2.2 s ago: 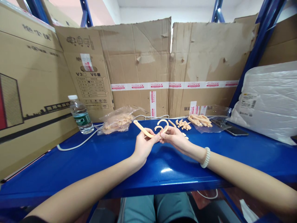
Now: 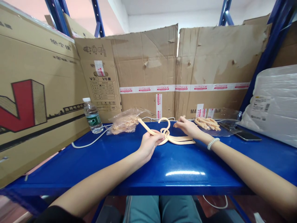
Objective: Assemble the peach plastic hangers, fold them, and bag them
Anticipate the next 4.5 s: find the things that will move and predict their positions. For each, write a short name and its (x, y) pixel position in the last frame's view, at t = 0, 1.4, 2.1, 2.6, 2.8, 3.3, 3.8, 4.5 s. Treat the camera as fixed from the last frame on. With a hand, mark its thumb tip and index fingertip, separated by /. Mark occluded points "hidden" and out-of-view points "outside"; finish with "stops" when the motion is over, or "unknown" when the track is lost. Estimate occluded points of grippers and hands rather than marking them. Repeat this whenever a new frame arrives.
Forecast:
peach plastic hanger: (161, 135) (159, 136) (162, 137) (164, 137) (164, 138) (164, 139) (163, 137) (161, 128)
peach plastic hanger arm: (182, 120) (172, 118) (174, 124) (172, 124) (173, 125) (174, 128) (174, 127) (174, 134)
left hand: (165, 135)/(160, 133) (167, 138)/(161, 136) (170, 140)/(164, 137) (170, 140)/(163, 136) (168, 141)/(163, 136) (166, 142)/(160, 138) (168, 139)/(160, 137) (153, 125)/(151, 125)
right hand: (178, 125)/(174, 127) (176, 127)/(175, 124) (170, 134)/(168, 130) (169, 136)/(168, 130) (169, 136)/(168, 131) (167, 143)/(168, 134) (165, 139)/(168, 133) (179, 135)/(178, 135)

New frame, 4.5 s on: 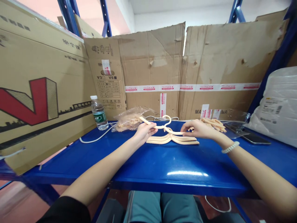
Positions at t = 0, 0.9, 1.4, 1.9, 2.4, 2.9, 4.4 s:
peach plastic hanger: (165, 128) (171, 136) (171, 137) (171, 136) (167, 132) (166, 130) (165, 129)
peach plastic hanger: (170, 136) (170, 136) (172, 139) (171, 139) (167, 134) (166, 132) (165, 131)
peach plastic hanger: (171, 139) (171, 139) (172, 142) (171, 142) (167, 136) (166, 134) (165, 132)
peach plastic hanger arm: (178, 133) (182, 138) (182, 138) (178, 139) (174, 134) (173, 133) (173, 131)
left hand: (157, 124)/(155, 124) (151, 146)/(150, 143) (164, 146)/(162, 138) (167, 146)/(163, 135) (161, 139)/(160, 131) (159, 135)/(161, 130) (155, 136)/(159, 137)
right hand: (183, 134)/(182, 135) (192, 147)/(193, 145) (190, 146)/(190, 142) (177, 145)/(174, 139) (174, 137)/(172, 133) (173, 135)/(171, 134) (177, 137)/(173, 137)

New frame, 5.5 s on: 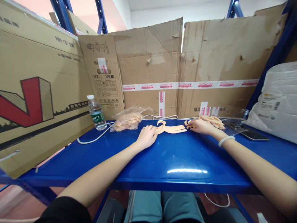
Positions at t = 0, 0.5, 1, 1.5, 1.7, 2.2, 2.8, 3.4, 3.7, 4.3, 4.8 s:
peach plastic hanger: (164, 128) (164, 128) (164, 128) (164, 126) (163, 127) (163, 127) (163, 126) (163, 125) (160, 122) stops
peach hooked hanger end piece: hidden (190, 125) (191, 117) (182, 114) (185, 113) (191, 120) (189, 122) (189, 118) (189, 117) (189, 115) (192, 120)
left hand: (156, 134)/(158, 129) (157, 134)/(157, 133) (156, 135)/(158, 136) (158, 133)/(159, 132) (157, 131)/(159, 130) (156, 131)/(158, 132) (156, 132)/(159, 132) (158, 129)/(160, 130) (156, 128)/(159, 129) (155, 128)/(158, 128) (153, 127)/(154, 127)
right hand: (192, 128)/(189, 129) (191, 127)/(188, 129) (193, 112)/(191, 112) (184, 120)/(186, 117) (183, 122)/(185, 120) (184, 128)/(186, 126) (184, 130)/(185, 129) (181, 126)/(184, 126) (180, 124)/(185, 124) (180, 123)/(185, 122) (192, 119)/(190, 117)

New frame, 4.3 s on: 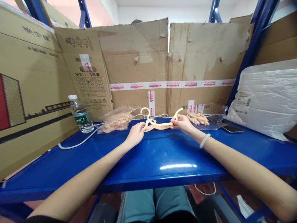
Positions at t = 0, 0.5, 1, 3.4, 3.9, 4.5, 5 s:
peach plastic hanger: (149, 121) (149, 121) (154, 136) stops
peach plastic hanger arm: (161, 125) (163, 121) (169, 139) (169, 141) stops
peach hooked hanger end piece: (178, 113) (180, 118) (190, 135) (192, 140) stops
left hand: (145, 128)/(148, 127) (143, 126)/(143, 127) (145, 140)/(146, 142) unknown
right hand: (169, 121)/(173, 120) (179, 117)/(178, 116) (189, 138)/(189, 135) unknown

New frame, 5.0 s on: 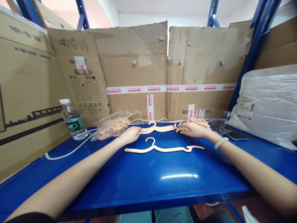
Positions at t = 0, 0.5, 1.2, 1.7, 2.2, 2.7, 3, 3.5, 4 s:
peach plastic hanger: (155, 128) (154, 128) (155, 127) (158, 121) (153, 138) (154, 144) stops
peach hooked hanger end piece: hidden hidden (182, 128) (182, 122) (178, 137) (193, 134) (191, 134) (189, 135) (191, 132)
left hand: (138, 133)/(142, 132) (139, 133)/(142, 135) (139, 133)/(142, 134) (142, 132)/(143, 132) (136, 149)/(140, 147) (136, 151)/(139, 150) stops
right hand: (183, 132)/(177, 128) (185, 129)/(179, 128) (185, 134)/(179, 132) (185, 122)/(181, 123) (187, 129)/(187, 130) (185, 142)/(186, 138) (184, 142)/(185, 143) (182, 145)/(184, 144) (179, 144)/(185, 142)

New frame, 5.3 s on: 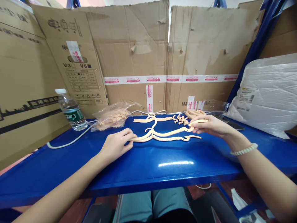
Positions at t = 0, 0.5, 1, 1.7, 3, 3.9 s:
peach plastic hanger: (153, 131) (153, 136) (153, 137) (155, 130) stops
peach plastic hanger arm: (168, 139) (168, 139) (167, 143) (167, 133) stops
peach hooked hanger end piece: (195, 123) (190, 136) (186, 136) hidden hidden hidden
left hand: (130, 140)/(136, 139) (131, 142)/(133, 143) (133, 142)/(136, 140) (136, 134)/(139, 134) (132, 134)/(134, 135) (133, 134)/(135, 135)
right hand: (191, 127)/(189, 126) (192, 139)/(191, 139) (179, 140)/(176, 137) (176, 134)/(174, 132) stops

